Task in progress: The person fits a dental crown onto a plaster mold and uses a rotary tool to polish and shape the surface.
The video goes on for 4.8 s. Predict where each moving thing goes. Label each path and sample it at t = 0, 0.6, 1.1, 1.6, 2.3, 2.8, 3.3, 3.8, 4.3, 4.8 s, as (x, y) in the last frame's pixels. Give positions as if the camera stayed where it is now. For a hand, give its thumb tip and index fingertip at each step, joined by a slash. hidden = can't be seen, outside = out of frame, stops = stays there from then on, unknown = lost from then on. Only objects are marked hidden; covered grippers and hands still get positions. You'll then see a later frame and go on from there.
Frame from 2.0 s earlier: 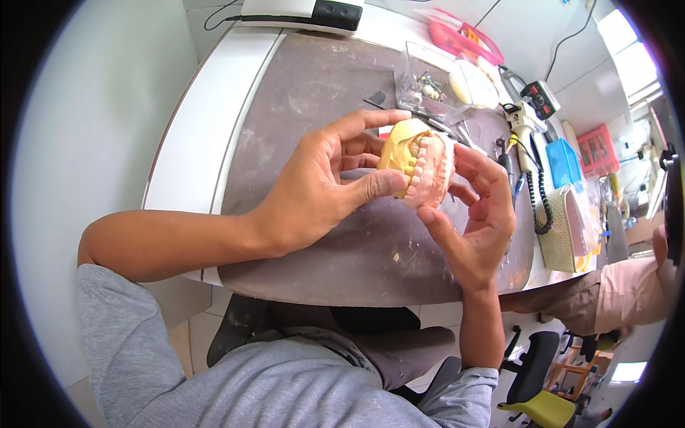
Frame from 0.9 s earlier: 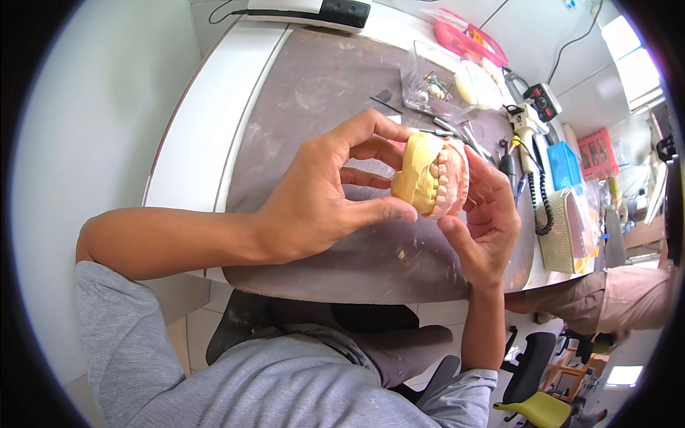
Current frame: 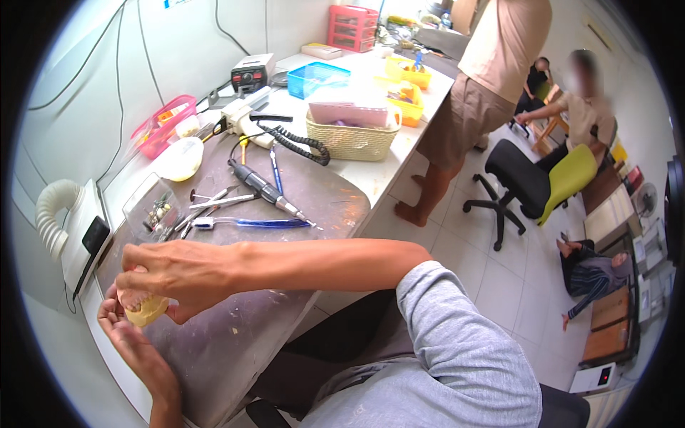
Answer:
yellow plaster dental mold: (147, 310) (178, 342) (193, 350) stops
pink plaster dental mold: (133, 293) (161, 321) (177, 342) (175, 346) (175, 339) stops
red and blue articulating paper strip: (186, 265) (186, 265) (186, 265) (177, 264) (179, 267) (225, 318) (225, 347) (214, 348) stops
left hand: (120, 318)/(113, 292) (143, 313)/(159, 291) (173, 346)/(180, 308) (171, 353)/(174, 315) (181, 347)/(165, 306) (187, 348)/(168, 306) (188, 354)/(168, 308) (189, 354)/(165, 306) (185, 352)/(164, 305) (185, 350)/(162, 306)
right hand: (173, 314)/(130, 292) (178, 324)/(159, 333) (207, 287)/(187, 276) (191, 276)/(198, 264) (191, 275)/(198, 274) (228, 319)/(230, 319) (227, 348)/(226, 345) (214, 350)/(215, 348) stops

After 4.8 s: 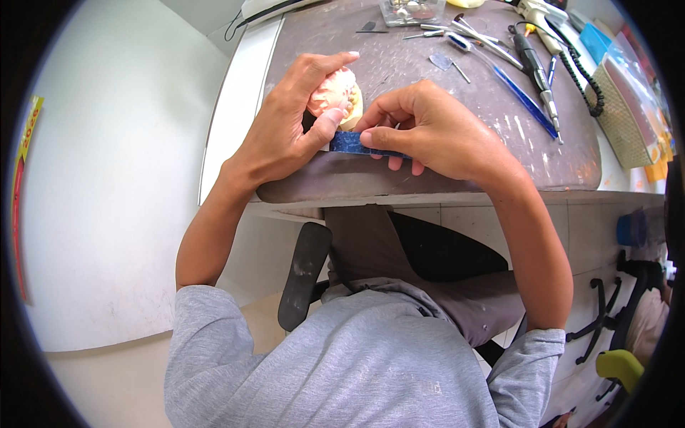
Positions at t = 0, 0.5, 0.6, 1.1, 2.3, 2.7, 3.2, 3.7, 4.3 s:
yellow plaster dental mold: (353, 109) (353, 109) (353, 109) (353, 109) (353, 109) (353, 109) (344, 124) (351, 128) (419, 5)
pink plaster dental mold: (332, 92) (331, 89) (332, 88) (331, 88) (332, 91) (335, 95) (331, 91) (332, 101) (437, 50)
red and blue articulating paper strip: (352, 143) (356, 125) (358, 123) (359, 112) (360, 109) (377, 114) (370, 116) (404, 79) (460, 25)
left hand: (334, 111)/(353, 58) (334, 109)/(352, 56) (332, 109)/(352, 55) (331, 110)/(351, 54) (335, 110)/(353, 58) (337, 113)/(355, 61) (325, 86)/(338, 46) (324, 111)/(348, 74) (444, 79)/(417, 3)
right hand: (367, 138)/(366, 140) (370, 111)/(367, 114) (372, 108)/(368, 112) (371, 98)/(367, 101) (372, 96)/(368, 99) (375, 70)/(386, 68) (327, 96)/(371, 70) (329, 109)/(369, 57) (449, 75)/(522, 52)

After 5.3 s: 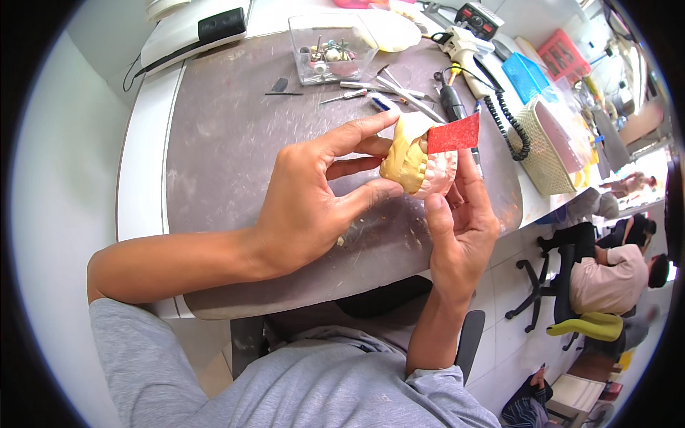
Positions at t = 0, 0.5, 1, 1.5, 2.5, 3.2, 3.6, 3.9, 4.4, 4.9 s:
yellow plaster dental mold: (406, 156) (405, 166) (403, 172) (401, 171) (399, 169) (397, 173) (398, 166) stops
pink plaster dental mold: (439, 171) (439, 176) (436, 185) (435, 184) (434, 175) (432, 180) (432, 169) (437, 178) (437, 183) (434, 175)
red and blue articulating paper strip: (453, 135) (457, 145) (461, 161) (459, 156) (455, 142) (454, 148) (450, 133) (458, 144) (458, 148) (450, 135)
small dental crown: (424, 144) (422, 155) (422, 163) (419, 162) (418, 154) (417, 158) (417, 148) (422, 157) (419, 162) (417, 151)
left hand: (393, 194)/(396, 117) (392, 203)/(398, 122) (389, 209)/(395, 129) (390, 207)/(397, 127) (394, 202)/(398, 125) (393, 198)/(397, 125) (395, 192)/(396, 118) (393, 200)/(398, 127) (391, 207)/(393, 131) (398, 194)/(395, 127)
right hand: (427, 194)/(461, 140) (421, 201)/(452, 146) (411, 213)/(445, 162) (408, 211)/(446, 164) (413, 205)/(447, 150) (409, 208)/(445, 155) (415, 192)/(449, 138) (416, 210)/(455, 152) (412, 215)/(451, 157) (413, 197)/(443, 143)

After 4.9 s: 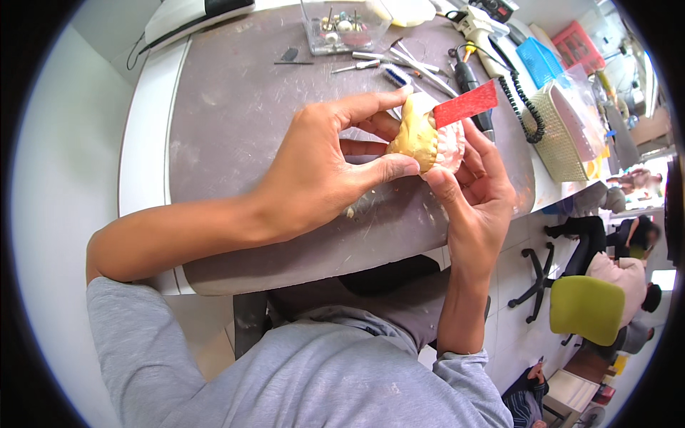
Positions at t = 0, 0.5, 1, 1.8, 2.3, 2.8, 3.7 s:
yellow plaster dental mold: (415, 137) (344, 112) (332, 155) (317, 156) stops
red and blue articulating paper strip: (466, 105) (434, 140) (394, 171) stops
small dental crown: (431, 121) hidden hidden (337, 145) (336, 143) (331, 134) (425, 211)
black rotary handpiece: (469, 81) (469, 81) (469, 81) (469, 81) (469, 81) (469, 81) (585, 186)
left hand: (411, 164)/(409, 96) (322, 88)/(349, 76) (321, 141)/(339, 130) (326, 157)/(334, 138) (324, 155)/(329, 138) (312, 141)/(321, 125) (418, 218)/(430, 209)
right hand: (427, 167)/(457, 115) (483, 138)/(460, 115) (470, 216)/(481, 188) (403, 213)/(422, 183) (356, 180)/(372, 151) (529, 123)/(528, 132) (544, 161)/(531, 160)

